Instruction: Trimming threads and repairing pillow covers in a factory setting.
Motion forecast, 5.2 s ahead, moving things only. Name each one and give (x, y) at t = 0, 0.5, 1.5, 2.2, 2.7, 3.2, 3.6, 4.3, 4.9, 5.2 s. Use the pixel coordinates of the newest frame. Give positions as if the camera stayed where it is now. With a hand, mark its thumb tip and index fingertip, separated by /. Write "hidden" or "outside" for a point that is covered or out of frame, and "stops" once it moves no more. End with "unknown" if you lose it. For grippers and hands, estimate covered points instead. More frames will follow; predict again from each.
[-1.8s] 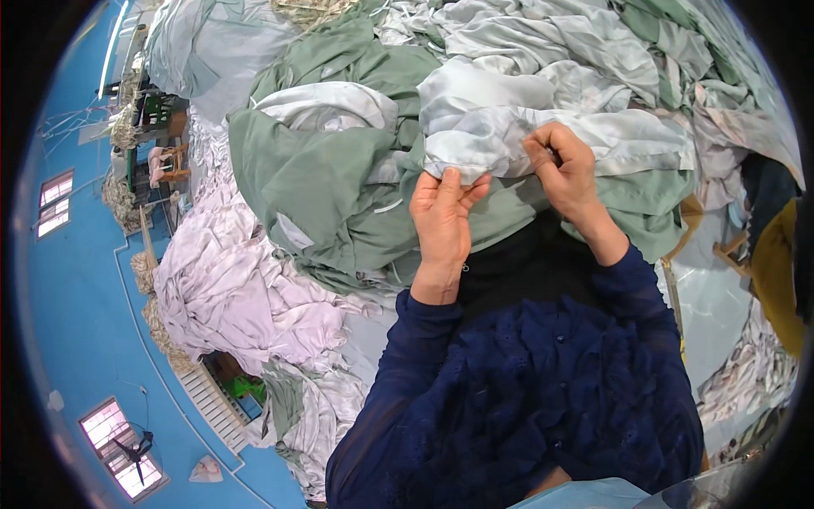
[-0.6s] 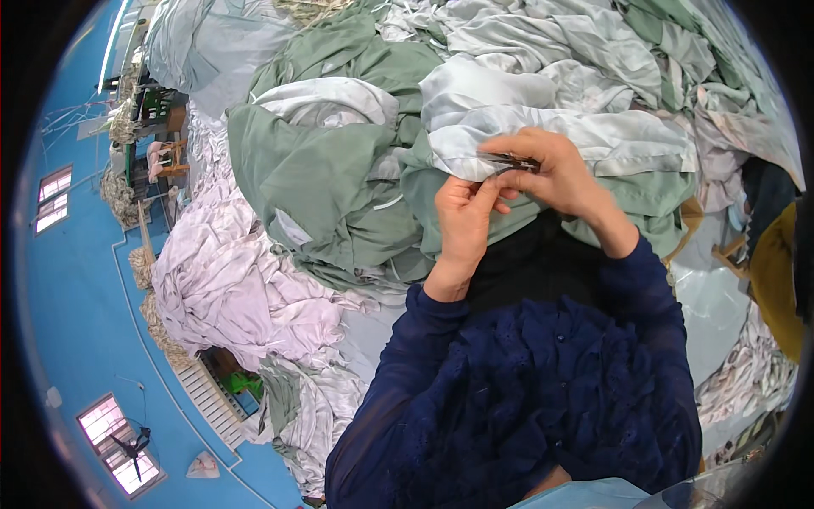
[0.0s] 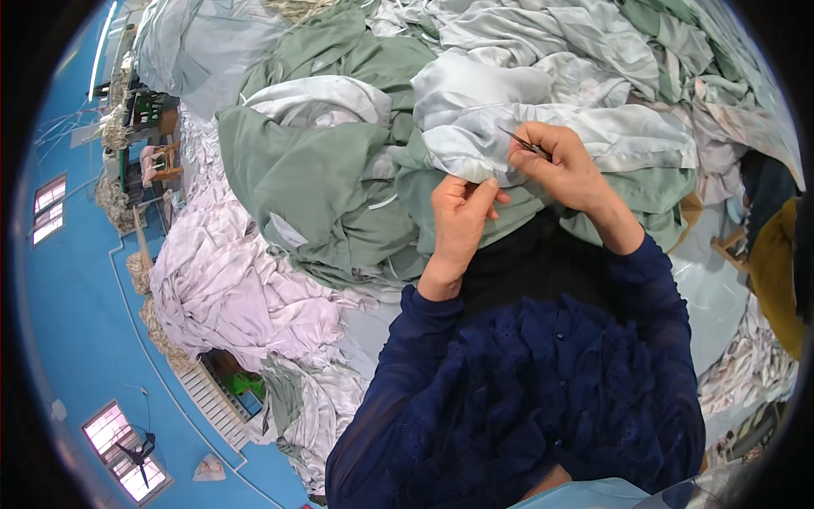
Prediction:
white and green fabric cover: (534, 117) (544, 119) (538, 121) (537, 141) (573, 145) (559, 140) (534, 131) (521, 141) (526, 136) (519, 146)
black thread snips: (530, 146) (526, 130) (524, 157) (623, 165) (728, 218) (729, 196) (527, 186) (537, 186) (496, 190) (551, 149)
left hand: (493, 182)/(498, 173) (494, 181)/(499, 173) (495, 182)/(500, 174) (483, 175)/(488, 174) (438, 155)/(449, 159) (466, 180)/(485, 190) (469, 188)/(487, 187) (436, 182)/(446, 189) (456, 201)/(469, 210) (443, 202)/(460, 197)
right hand: (516, 157)/(523, 162) (513, 147)/(515, 152) (510, 168)/(512, 168) (612, 179)/(618, 188) (721, 212)/(721, 213) (718, 196)/(715, 185) (523, 191)/(517, 162) (527, 188)/(530, 184) (491, 196)/(488, 178) (529, 154)/(533, 159)

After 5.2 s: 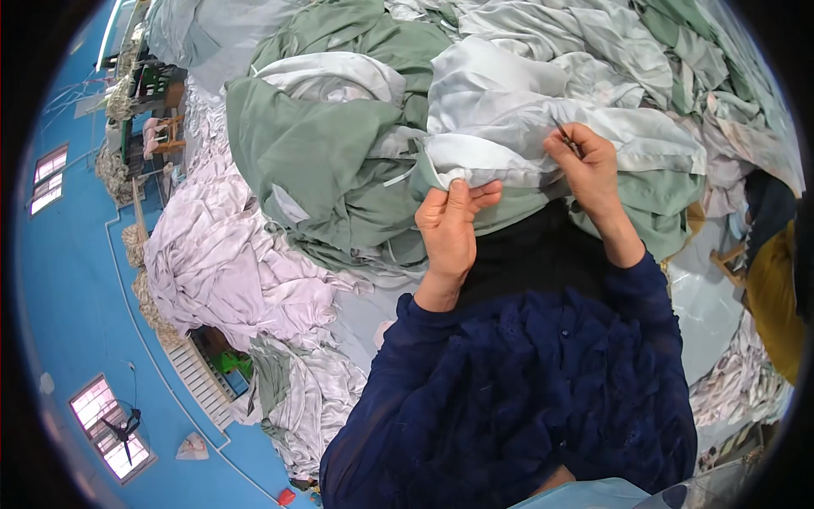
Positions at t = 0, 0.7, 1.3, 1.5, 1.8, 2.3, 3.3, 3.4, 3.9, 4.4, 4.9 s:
white and green fabric cover: (537, 134) (546, 132) (538, 129) (540, 129) (548, 139) (573, 144) (555, 156) (555, 157) (553, 157) (547, 147) (551, 148)
black thread snips: (568, 140) (591, 127) (570, 161) (587, 158) (705, 181) (745, 190) (736, 194) (738, 192) (631, 209) (560, 175) (561, 188)
left hand: (457, 182)/(474, 178) (395, 163)/(412, 153) (362, 135)/(370, 134) (356, 134)/(363, 133) (426, 173)/(434, 175) (472, 155)/(485, 137) (407, 215)/(414, 185) (408, 218)/(414, 186) (530, 252)/(536, 223) (529, 209)/(529, 203) (525, 198)/(530, 205)
right hand: (546, 143)/(550, 148) (577, 125)/(580, 128) (570, 163)/(563, 144) (589, 161)/(582, 143) (703, 181)/(703, 153) (738, 185)/(740, 170) (726, 190)/(727, 184) (725, 187)/(726, 182) (618, 196)/(625, 177) (542, 179)/(547, 178) (541, 200)/(542, 190)

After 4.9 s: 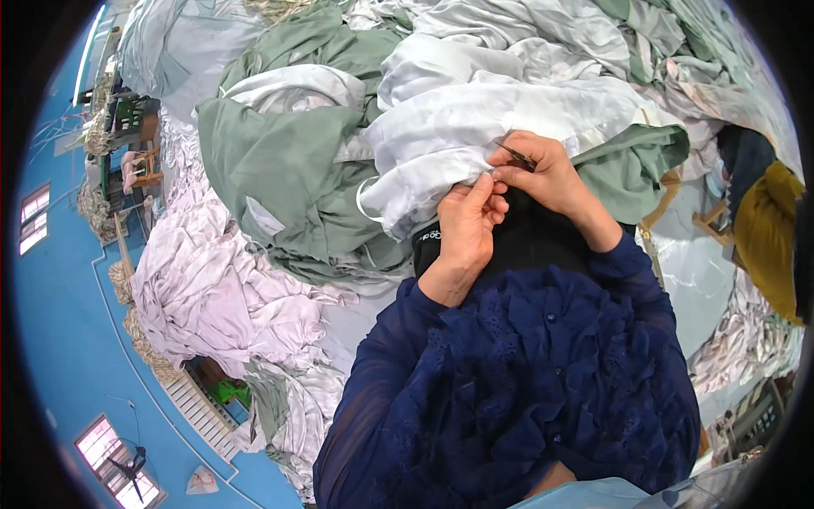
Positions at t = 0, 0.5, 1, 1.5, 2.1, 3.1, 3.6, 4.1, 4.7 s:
black thread snips: (518, 157) (538, 149) (665, 124) (520, 178) (535, 158) (617, 181) (529, 182) (563, 139) hidden
left hand: (484, 173)/(491, 180) (486, 178)/(491, 182) (487, 178)/(494, 183) (490, 183)/(504, 190) (499, 185)/(507, 189) (505, 187)/(513, 190) (510, 193)/(519, 195) (508, 189)/(517, 193) (494, 186)/(504, 186)
right hand: (500, 172)/(499, 162) (530, 148)/(532, 145) (651, 106)/(655, 107) (511, 181)/(517, 174) (519, 167)/(524, 174) (590, 173)/(589, 149) (526, 179)/(527, 174) (551, 141)/(547, 155) (702, 145)/(700, 153)

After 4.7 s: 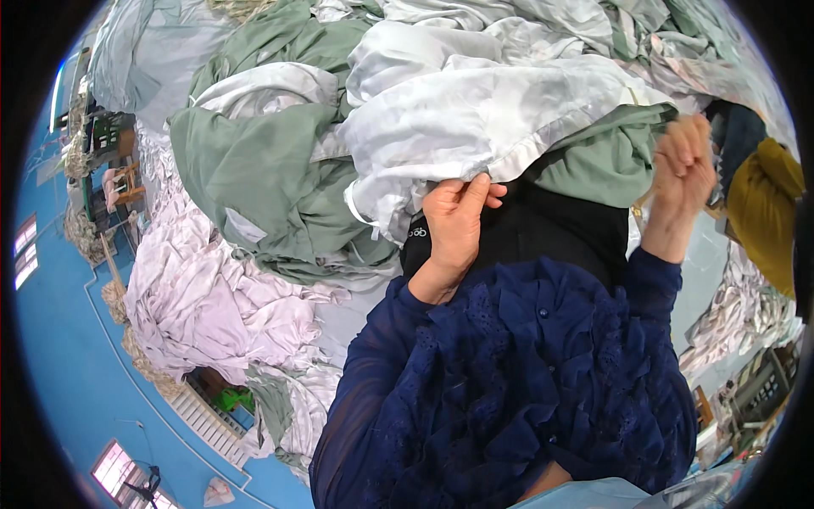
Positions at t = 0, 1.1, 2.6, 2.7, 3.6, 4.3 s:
white and green fabric cover: (483, 117) (496, 110) (496, 116) (496, 116) (505, 115) (517, 109)
black thread snips: hidden (501, 163) (633, 151) (627, 144) (520, 150) hidden
left hand: (482, 176)/(493, 176) (465, 176)/(489, 175) (485, 178)/(490, 171) (485, 178)/(488, 171) (486, 182)/(491, 177) (475, 173)/(474, 167)
right hand: (705, 130)/(703, 139) (490, 178)/(493, 157) (611, 135)/(609, 127) (603, 138)/(603, 125) (503, 164)/(502, 176) (764, 203)/(760, 197)

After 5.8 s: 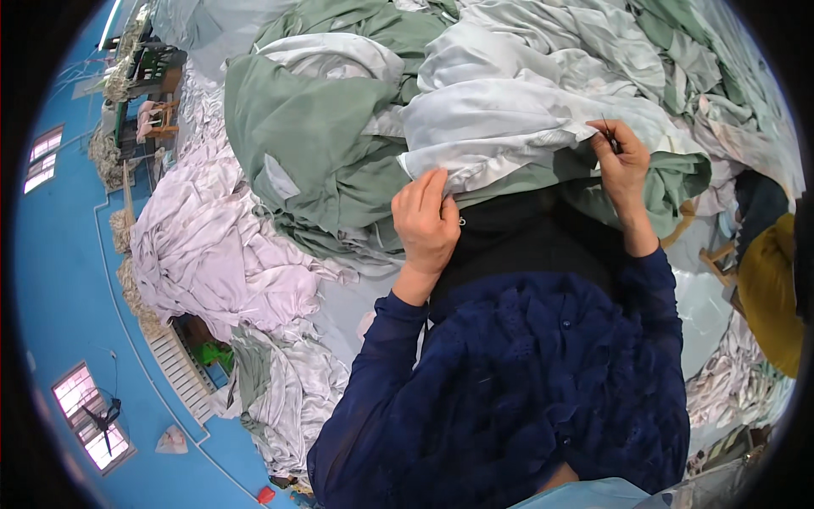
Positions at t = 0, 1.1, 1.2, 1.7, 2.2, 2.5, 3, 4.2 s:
white and green fabric cover: (521, 127) (522, 129) (523, 128) (524, 115) (517, 112) (519, 118) (518, 114) (506, 109)
black thread snips: (610, 139) (596, 141) (609, 141) (598, 92) (597, 87) (599, 89) (612, 91) (603, 115)
left hand: (444, 197)/(446, 175) (402, 213)/(405, 195) (383, 194)/(388, 184) (379, 104)/(389, 123) (384, 98)/(396, 111) (379, 96)/(392, 111) (373, 95)/(388, 110) (308, 87)/(322, 92)
right hand: (595, 134)/(593, 124) (592, 143)/(592, 136) (594, 138)/(595, 134) (580, 97)/(586, 108) (581, 93)/(584, 104) (583, 88)/(578, 100) (596, 88)/(586, 98) (586, 117)/(590, 126)

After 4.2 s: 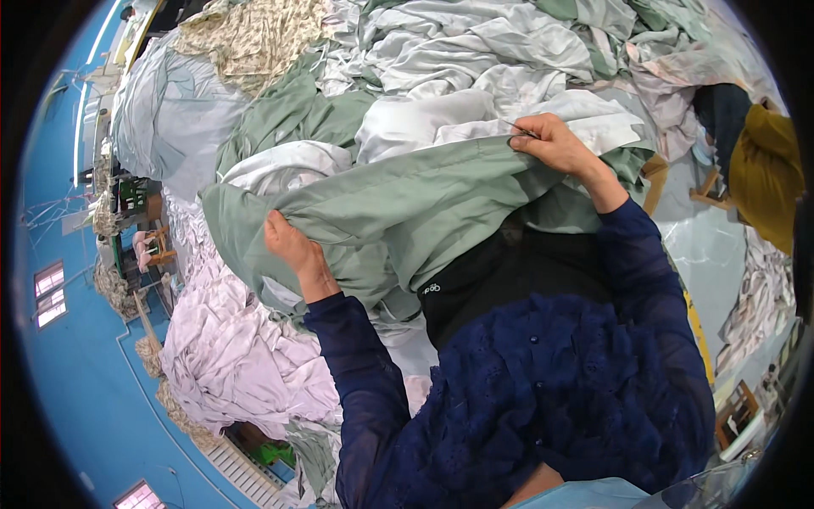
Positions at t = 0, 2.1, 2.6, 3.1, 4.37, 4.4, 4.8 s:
white and green fabric cover: (439, 172) (654, 142) (600, 61) (537, 162) (505, 170) stops
black thread snips: (527, 132) hidden hidden hidden (607, 222) (606, 225) (635, 213)
left hand: (272, 212)/(285, 213) (548, 233)/(548, 222) (237, 94)/(242, 94) (200, 212)/(202, 214) (311, 213)/(310, 219) stops

